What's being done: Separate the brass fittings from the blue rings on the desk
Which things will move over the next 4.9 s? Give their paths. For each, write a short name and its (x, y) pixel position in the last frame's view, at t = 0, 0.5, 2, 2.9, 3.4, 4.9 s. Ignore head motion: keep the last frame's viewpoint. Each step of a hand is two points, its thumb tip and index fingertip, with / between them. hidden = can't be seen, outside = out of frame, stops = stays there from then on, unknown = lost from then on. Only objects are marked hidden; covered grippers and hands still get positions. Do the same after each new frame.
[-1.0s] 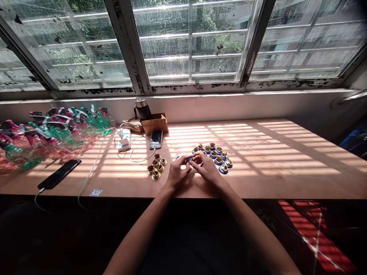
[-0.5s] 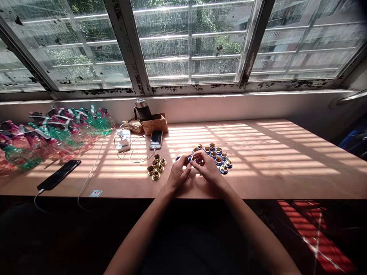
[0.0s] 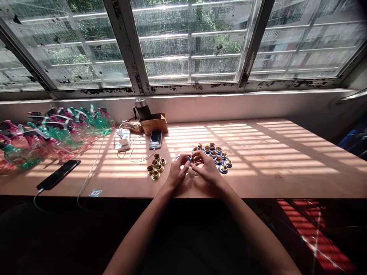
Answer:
blue ring: (190, 159) (189, 160) (192, 160) (195, 157) (181, 156) (187, 158)
brass fitting: (193, 160) (191, 161) (193, 158) (173, 158) (170, 157) (185, 163)
left hand: (191, 162)/(193, 156) (190, 166)/(191, 156) (192, 160)/(194, 155) (170, 151)/(174, 151) (166, 151)/(169, 152) (186, 158)/(185, 161)
right hand: (190, 164)/(192, 158) (189, 166)/(189, 159) (189, 165)/(190, 155) (191, 161)/(193, 154) (180, 160)/(179, 153) (184, 168)/(186, 168)

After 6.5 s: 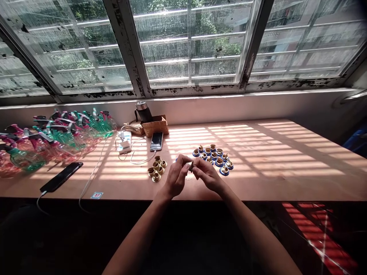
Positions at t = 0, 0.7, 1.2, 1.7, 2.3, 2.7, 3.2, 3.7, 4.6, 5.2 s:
brass fitting: (191, 167) (163, 175) (149, 180) stops
brass fitting with blue ring: (224, 170) (224, 170) (224, 170) (224, 170) (224, 170) (224, 170) (214, 172) (200, 161) (197, 165) (196, 163)
left hand: (188, 164)/(193, 164) (155, 162)/(147, 162) (150, 183)/(146, 179) (152, 183)/(146, 176) (163, 168)/(157, 149) (172, 161)/(171, 150) (192, 166)/(194, 162) (195, 168)/(195, 170) (195, 169)/(195, 168) (195, 167)/(192, 162)
right hand: (193, 169)/(197, 173) (189, 174)/(189, 176) (192, 177)/(190, 178) (192, 177)/(190, 177) (203, 165)/(203, 165) (223, 166)/(227, 164) (213, 174)/(216, 171) (198, 167)/(196, 160) (199, 172)/(194, 163) (197, 170)/(192, 161)

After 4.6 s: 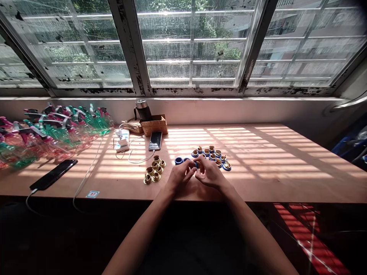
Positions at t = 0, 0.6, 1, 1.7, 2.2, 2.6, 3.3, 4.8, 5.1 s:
left hand: (195, 169)/(194, 169) (194, 168)/(192, 163) stops

